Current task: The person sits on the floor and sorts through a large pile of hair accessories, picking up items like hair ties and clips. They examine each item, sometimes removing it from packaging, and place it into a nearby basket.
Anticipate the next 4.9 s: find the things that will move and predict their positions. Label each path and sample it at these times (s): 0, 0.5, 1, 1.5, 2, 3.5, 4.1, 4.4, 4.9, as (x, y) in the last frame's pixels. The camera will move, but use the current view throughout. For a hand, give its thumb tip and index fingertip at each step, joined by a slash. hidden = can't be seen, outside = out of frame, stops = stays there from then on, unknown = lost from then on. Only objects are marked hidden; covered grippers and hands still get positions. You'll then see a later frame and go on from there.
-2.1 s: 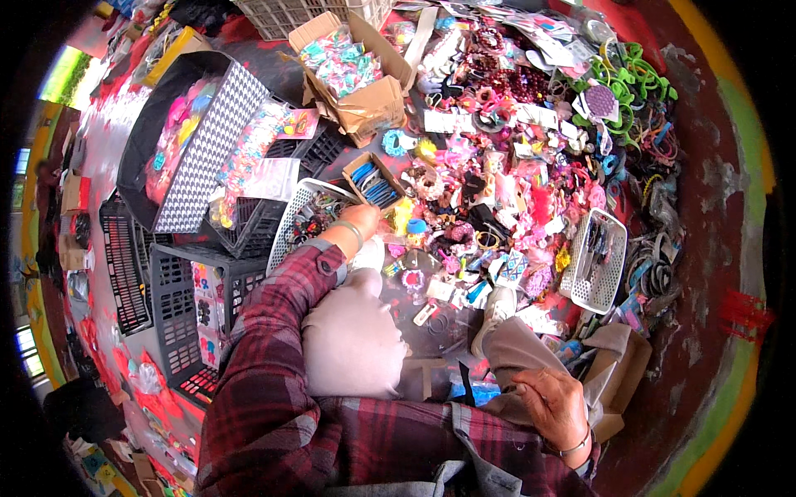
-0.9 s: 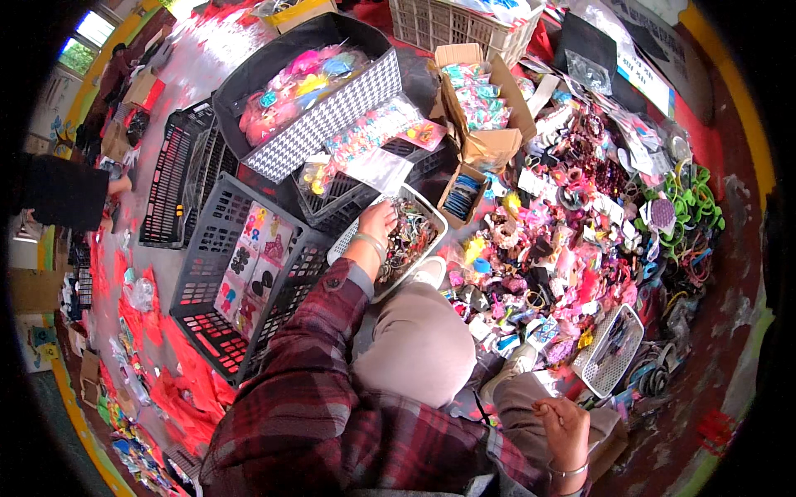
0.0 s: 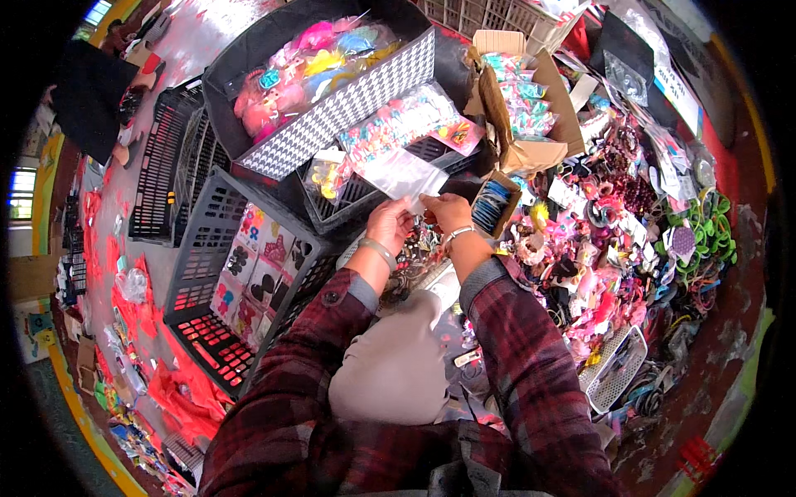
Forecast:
small clear plastic bag: (413, 184) (412, 190) (443, 212) (574, 400) (569, 425) (609, 425) (613, 421) (613, 423) (611, 430)
fuzzy blue hair tie with tag: (524, 190) (524, 190) (524, 190) (524, 190) (524, 190) (680, 438) (675, 433) stops
left hand: (405, 197)/(404, 198) (404, 200)/(412, 198) (401, 188)/(410, 190) (464, 221)/(463, 227) (521, 216)/(516, 211) (671, 385)/(682, 370) (673, 376)/(674, 375) (673, 360)/(671, 359) (673, 361)/(668, 365)
right hand: (423, 197)/(429, 209) (435, 205)/(430, 216) (485, 243)/(478, 244) (584, 418)/(579, 421) (577, 455)/(582, 449) (650, 416)/(648, 391) (656, 393)/(659, 382) (660, 395)/(657, 387) (663, 397)/(655, 394)

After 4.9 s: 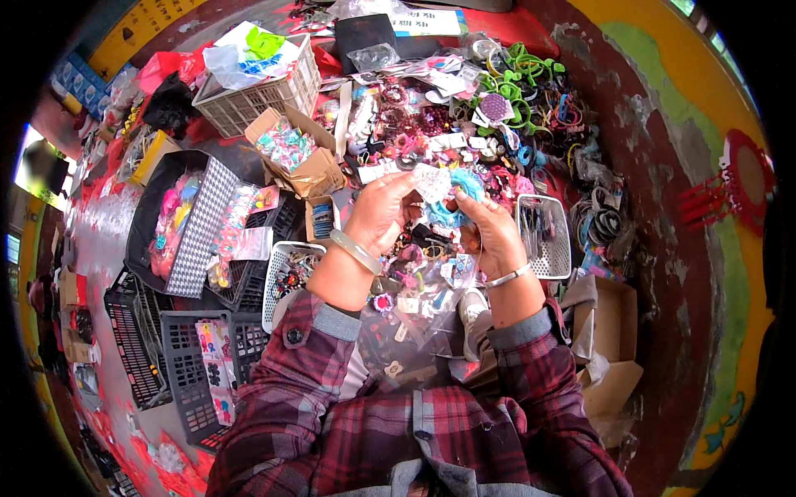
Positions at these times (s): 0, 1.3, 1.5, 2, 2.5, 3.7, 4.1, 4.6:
small clear plastic bag: (450, 258) (459, 193) (450, 200) (413, 175) (389, 156) (418, 165) (433, 174) (451, 222)
fuzzy blue hair tie with tag: (456, 196) (507, 186) (510, 177) (532, 170) (522, 201) (468, 229) (477, 229) (488, 268)
left hand: (417, 172)/(425, 177) (402, 167)/(423, 169) (416, 201)/(419, 186) (403, 181)/(413, 182) (365, 154)/(380, 153) (375, 159)/(379, 148) (380, 164)/(379, 141) (439, 221)/(451, 197)
right hand: (462, 195)/(454, 202) (515, 185)/(502, 184) (516, 180)/(504, 180) (531, 192)/(526, 178) (531, 206)/(523, 175) (471, 195)/(467, 185) (495, 201)/(487, 190) (484, 241)/(479, 238)

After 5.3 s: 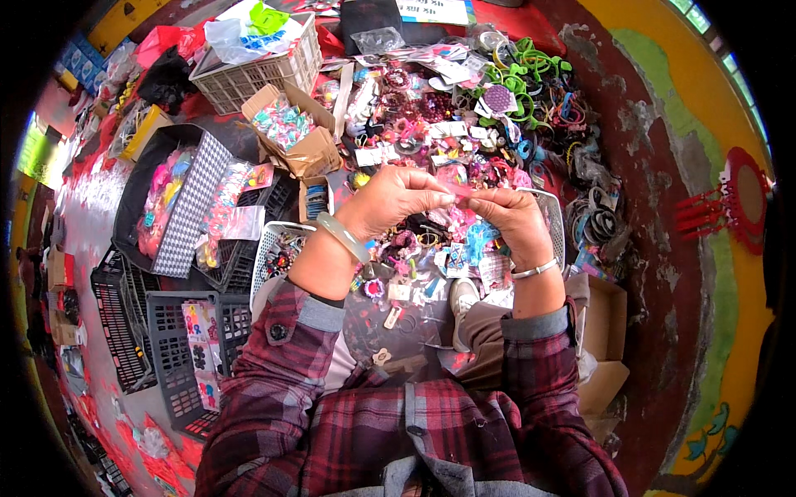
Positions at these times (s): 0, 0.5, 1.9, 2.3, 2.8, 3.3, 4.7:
small clear plastic bag: (455, 211) (450, 208) (447, 196) (447, 201) (436, 204) (444, 208) (433, 213)
fuzzy blue hair tie with tag: (480, 240) (466, 241) (456, 233) (455, 237) hidden hidden (449, 204)
left hand: (444, 197)/(454, 195) (437, 192)/(447, 192) (439, 190)/(436, 207) (430, 194)/(418, 192) (429, 196)/(422, 186) (428, 202)/(422, 205) (425, 216)/(415, 218)
right hand: (473, 204)/(467, 199) (463, 208)/(459, 200) (466, 197)/(468, 195) (467, 199)/(471, 202) (456, 209)/(459, 212) (470, 196)/(474, 197) (461, 211)/(461, 194)

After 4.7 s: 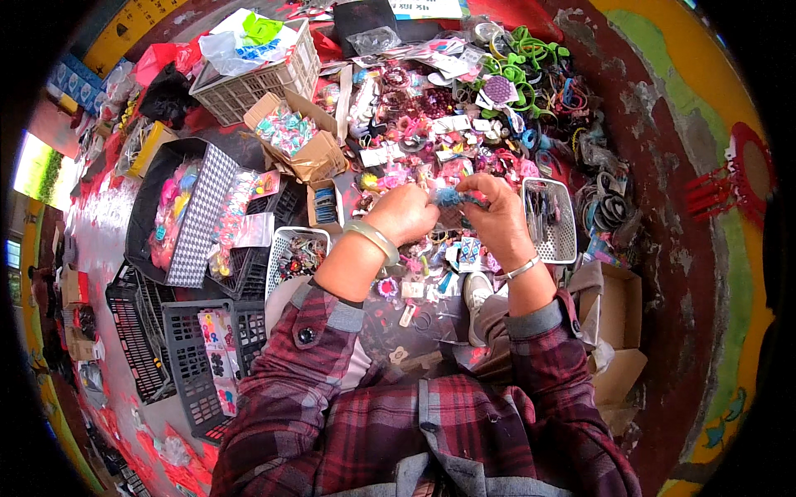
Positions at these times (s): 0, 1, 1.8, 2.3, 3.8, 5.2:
small clear plastic bag: (438, 209) (440, 164) (434, 142) (436, 150) (458, 167) (417, 177)
fuzzy blue hair tie with tag: (453, 199) (488, 191) (466, 197) (466, 182) (470, 202) (423, 199)
left hand: (431, 212)/(421, 215) (428, 166)/(439, 169) (414, 155)/(449, 150) (419, 154)/(445, 148) (448, 175)/(458, 195) (401, 144)/(417, 133)
right hand: (466, 205)/(464, 188) (488, 176)/(484, 169) (467, 181)/(468, 182) (480, 186)/(480, 185) (470, 185)/(468, 178) (445, 213)/(441, 195)

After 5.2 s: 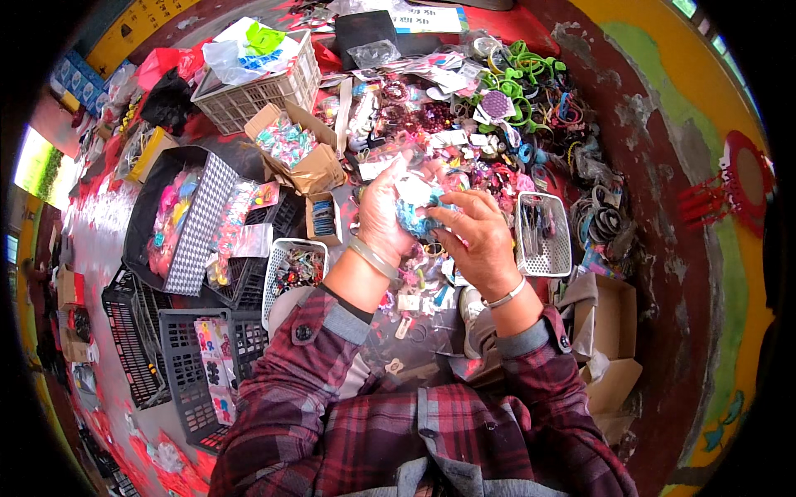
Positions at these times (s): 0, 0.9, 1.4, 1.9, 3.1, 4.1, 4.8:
small clear plastic bag: (417, 193) (424, 186) (438, 190) (452, 184) (448, 180) (457, 190) (458, 182)
fuzzy blue hair tie with tag: (422, 214) (438, 200) (443, 205) (456, 195) (454, 191) (461, 197) (460, 188)
left hand: (402, 160)/(417, 149) (412, 162)/(438, 157) (432, 180)/(453, 177) (440, 186)/(453, 185) (446, 203)/(443, 194) (455, 222)/(452, 216) (450, 219)/(448, 218)
right hand: (444, 228)/(440, 210) (447, 228)/(446, 199) (440, 224)/(454, 189) (463, 201)/(467, 193) (454, 213)/(456, 211) (467, 213)/(468, 199) (454, 216)/(464, 205)

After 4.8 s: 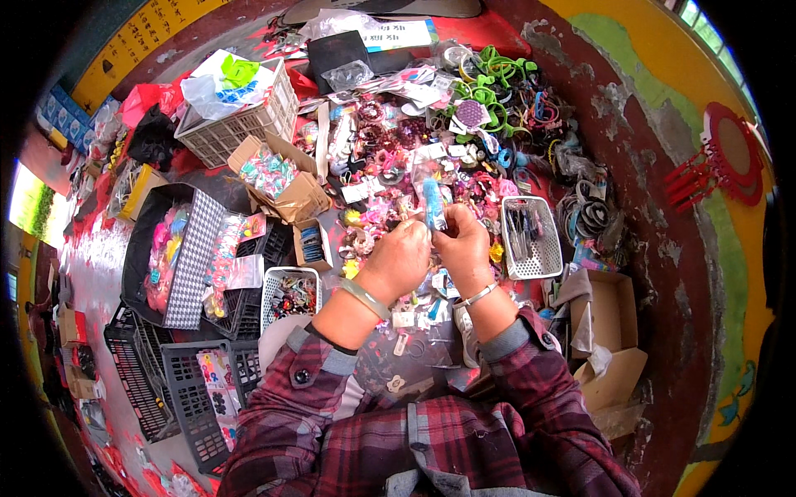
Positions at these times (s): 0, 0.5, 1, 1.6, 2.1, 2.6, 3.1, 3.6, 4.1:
small clear plastic bag: (430, 199) (441, 197) (441, 194) (446, 198) (467, 269) (434, 210) (423, 211) (427, 217) (440, 195)
fuzzy blue hair tie with tag: (433, 205) (442, 196) (443, 194) (450, 198) (468, 269) (437, 203) (425, 203) (428, 214) (441, 195)
left hand: (426, 236)/(424, 235) (429, 233)/(433, 227) (440, 238)/(444, 236) (421, 233)/(436, 218) (441, 259)/(449, 261) (423, 220)/(434, 216) (396, 198)/(405, 201) (404, 206)/(418, 205) (415, 221)/(420, 219)
right hand: (430, 232)/(439, 220) (440, 222)/(451, 192) (455, 215)/(466, 186) (494, 208)/(504, 178) (489, 243)/(483, 216) (509, 191)/(504, 176) (447, 218)/(438, 222) (453, 215)/(445, 225) (478, 196)/(463, 207)

